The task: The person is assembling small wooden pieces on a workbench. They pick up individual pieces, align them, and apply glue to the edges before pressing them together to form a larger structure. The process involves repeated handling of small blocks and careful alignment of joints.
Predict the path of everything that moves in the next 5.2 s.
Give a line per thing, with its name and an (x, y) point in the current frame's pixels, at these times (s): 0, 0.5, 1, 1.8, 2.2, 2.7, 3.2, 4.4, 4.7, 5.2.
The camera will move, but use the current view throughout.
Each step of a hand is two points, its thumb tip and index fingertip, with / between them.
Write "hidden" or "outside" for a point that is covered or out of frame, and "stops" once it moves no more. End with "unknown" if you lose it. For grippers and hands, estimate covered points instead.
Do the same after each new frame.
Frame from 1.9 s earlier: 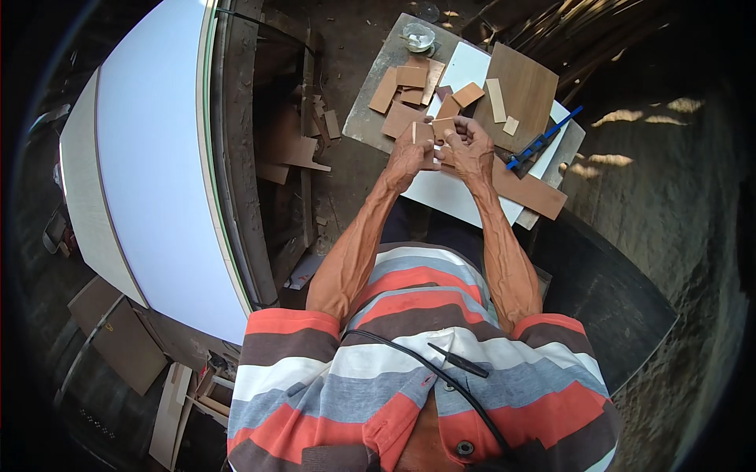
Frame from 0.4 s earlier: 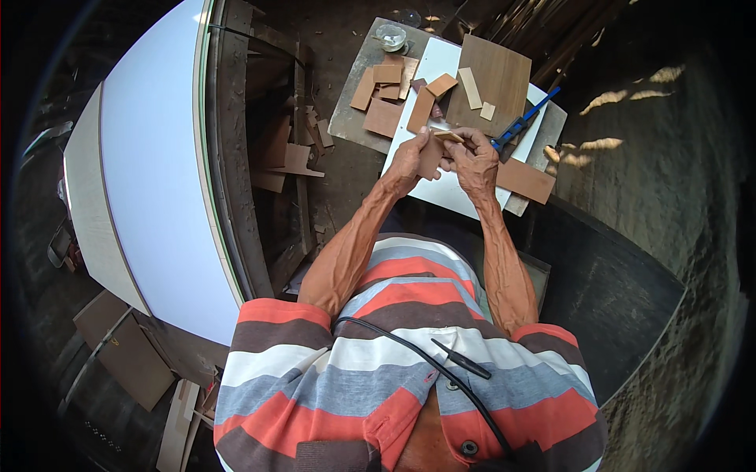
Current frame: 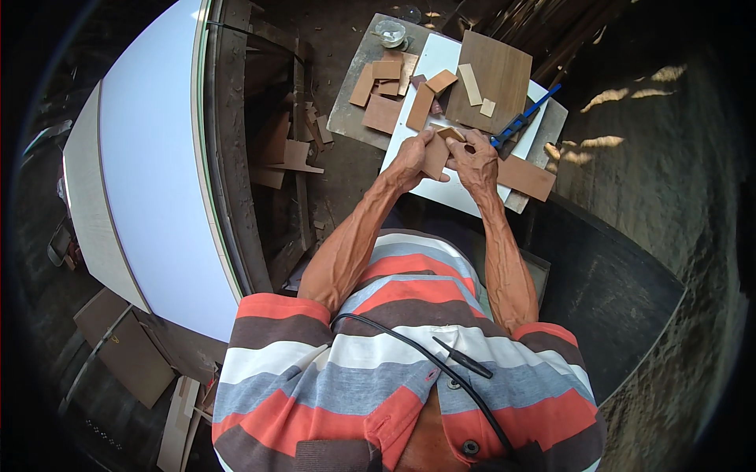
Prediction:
larger brown wooden piece with joined side: (433, 157) (435, 157) (438, 157) (441, 162) (440, 163) (441, 161) (443, 160) (430, 162) (424, 161) (405, 152)
small brown wooden tile: (450, 135) (447, 135) (459, 135) (454, 138) (453, 138) (455, 139) (459, 135) (445, 142) (437, 140) (457, 116)
left hand: (428, 127)/(446, 139) (429, 128)/(452, 140) (431, 131)/(450, 140) (436, 128)/(457, 138) (437, 130)/(454, 138) (433, 128)/(454, 137) (438, 129)/(454, 138) (431, 131)/(444, 139) (424, 130)/(437, 139) (395, 128)/(416, 137)
right hand: (451, 143)/(454, 136) (453, 141)/(455, 138) (460, 142)/(459, 138) (457, 147)/(459, 136) (457, 148)/(461, 139) (458, 147)/(458, 137) (460, 144)/(462, 135) (443, 154)/(447, 141) (437, 151)/(439, 139) (462, 118)/(463, 114)

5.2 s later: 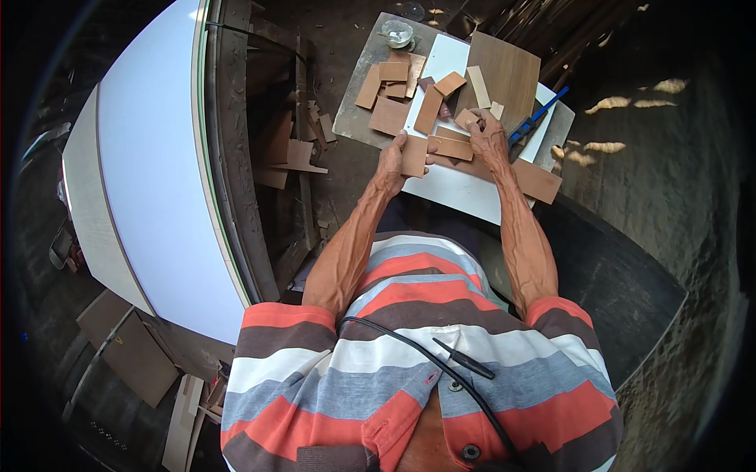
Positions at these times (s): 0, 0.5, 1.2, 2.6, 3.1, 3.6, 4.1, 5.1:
larger brown wooden piece with joined side: (413, 156) (383, 158) (386, 153) (405, 140) (435, 148) (439, 159) (436, 161) (426, 154)
square orange-brown wooden tile: hidden hidden (396, 84) (415, 112) (447, 126) (456, 140) (454, 139) (457, 131)
left hand: (402, 131)/(424, 140) (379, 138)/(391, 143) (381, 134)/(395, 138) (390, 118)/(414, 119) (423, 120)/(444, 122) (438, 126)/(455, 130) (431, 126)/(452, 132) (421, 128)/(435, 132)
right hand: (471, 121)/(472, 116) (415, 83)/(412, 63) (391, 89)/(414, 72) (429, 109)/(432, 103) (459, 129)/(460, 118) (471, 148)/(469, 141) (466, 149)/(465, 134) (463, 141)/(464, 134)

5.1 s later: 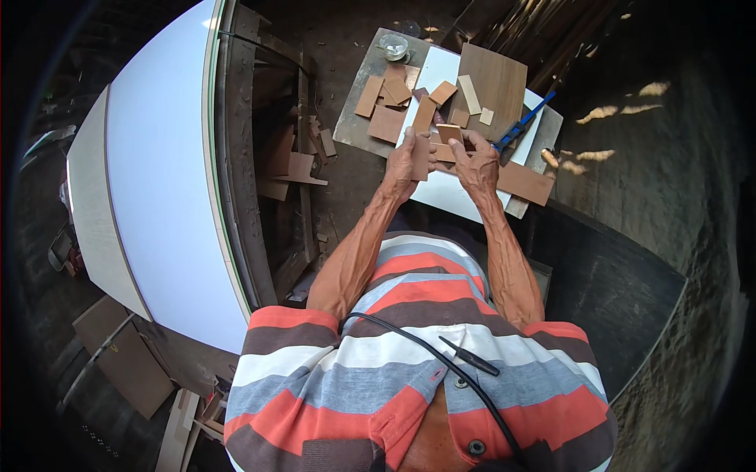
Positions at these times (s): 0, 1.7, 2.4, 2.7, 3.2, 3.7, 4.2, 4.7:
larger brown wooden piece with joined side: (421, 157) (364, 132) (405, 101) (408, 81) hidden hidden hidden hidden
left hand: (415, 131)/(429, 136) (379, 129)/(370, 124) (403, 111)/(388, 75) (402, 94)/(391, 56) (401, 99)/(390, 57) (401, 104)/(382, 59) (396, 102)/(384, 59) (398, 100)/(393, 64)
right hand: (455, 143)/(456, 137) (395, 57)/(393, 50) (403, 51)/(402, 47) (411, 55)/(406, 53) (415, 63)/(407, 57) (419, 66)/(410, 61) (415, 63)/(410, 58) (414, 59)/(413, 54)

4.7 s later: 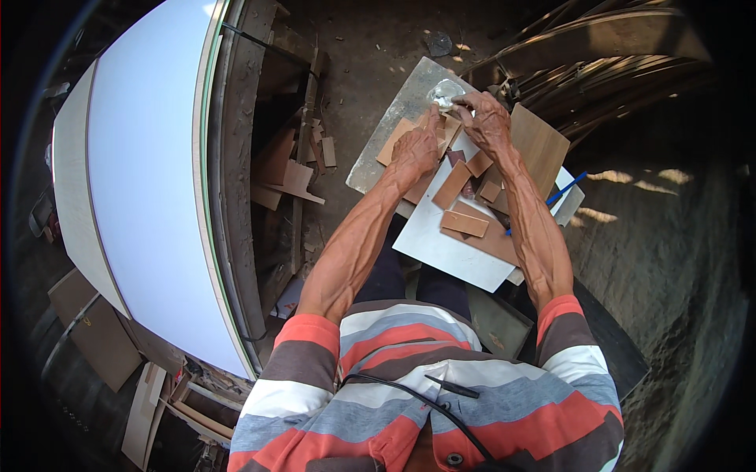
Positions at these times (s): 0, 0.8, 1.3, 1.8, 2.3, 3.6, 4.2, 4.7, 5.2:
larger brown wooden piece with joined side: hidden hidden (414, 145) (451, 224) (474, 333) (499, 336) (500, 337) (502, 336) (503, 326)
square orange-brown wooden tile: hidden hidden (446, 147) (491, 226) (509, 320) (533, 323) (534, 325) (537, 324) (536, 315)
thin glue applicator stick: (462, 106) (470, 98) (491, 148) (547, 233) (537, 325) (537, 339) (542, 325) (560, 311) (554, 308)
left hand: (427, 151)/(430, 105) (425, 154)/(429, 108) (437, 153)/(432, 127) (477, 234)/(463, 189) (489, 319)/(484, 323) (512, 321)/(519, 328) (515, 324)/(520, 328) (518, 323)/(525, 326) (518, 313)/(525, 315)
right hand: (458, 108)/(457, 101) (482, 96)/(483, 98) (510, 170)/(507, 160) (556, 261)/(555, 249) (547, 342)/(549, 333) (545, 354)/(548, 345) (548, 341)/(552, 335) (558, 329)/(561, 321) (553, 326)/(556, 319)

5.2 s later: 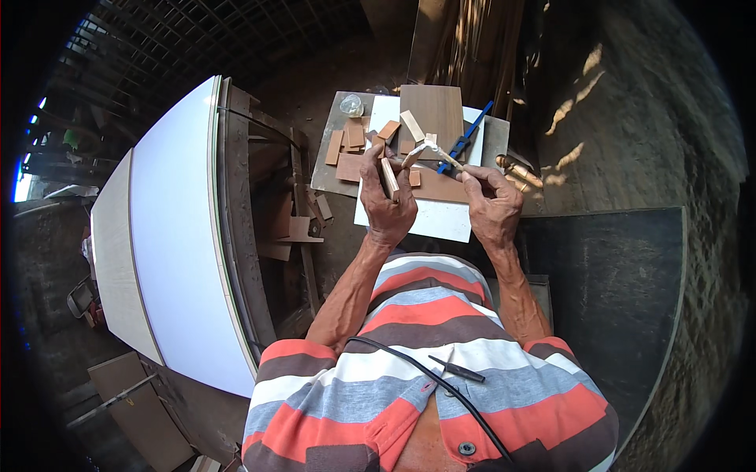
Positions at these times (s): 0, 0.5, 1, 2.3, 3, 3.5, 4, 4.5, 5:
larger brown wooden piece with joined side: (389, 177) (389, 177) (419, 178) (427, 190) (423, 186) stops
square orange-brown wooden tile: (412, 156) (411, 157) (447, 196) (456, 212) (451, 206) stops
left hand: (404, 169)/(381, 145) (406, 170)/(381, 144) (430, 192)/(435, 168) (440, 207)/(444, 182) (433, 202)/(440, 177) (430, 204)/(439, 176) (431, 206)/(436, 183) (428, 202)/(437, 172) (430, 204)/(439, 177)
right hand: (465, 178)/(465, 171) (466, 173)/(466, 167) (486, 154)/(479, 148) (468, 143)/(459, 143) (465, 145)/(457, 145) (466, 141)/(458, 143) (459, 143)/(453, 144) (474, 150)/(467, 148) (470, 145)/(462, 145)

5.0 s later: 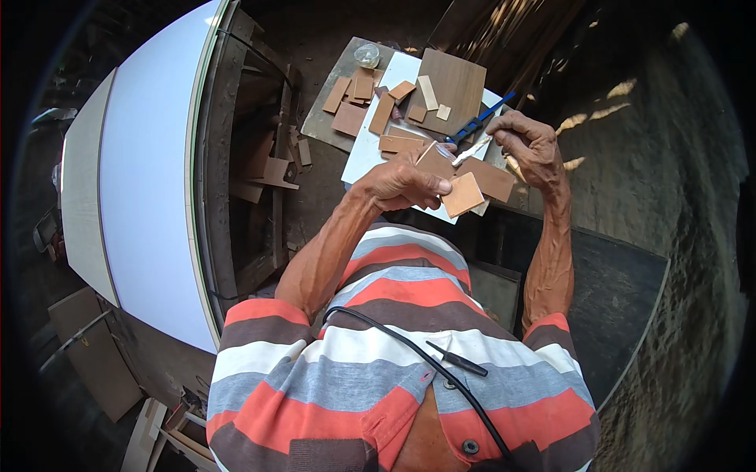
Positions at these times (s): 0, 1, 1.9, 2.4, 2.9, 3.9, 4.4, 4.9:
larger brown wooden piece with joined side: (436, 160) (428, 156) (423, 153) (417, 148) (387, 143) (301, 140) (344, 108) (410, 146)
square orange-brown wooden tile: (462, 194) (450, 186) (449, 182) (443, 176) (419, 162) (330, 138) (382, 102) (463, 139)
thin glue applicator stick: (474, 149) (471, 141) (471, 145) (455, 138) (435, 72) (375, 43) hidden hidden
left hand: (447, 187)/(456, 157) (435, 180)/(445, 152) (431, 177)/(442, 146) (425, 171)/(438, 144) (402, 158)/(402, 133) (316, 138)/(304, 129) (370, 106)/(348, 92) (423, 154)/(425, 143)
right hand: (498, 135)/(490, 133) (498, 130)/(490, 127) (495, 131)/(489, 128) (485, 127)/(478, 123) (459, 75)/(455, 73) (381, 48)/(386, 40) (397, 118)/(396, 115) (470, 150)/(472, 142)

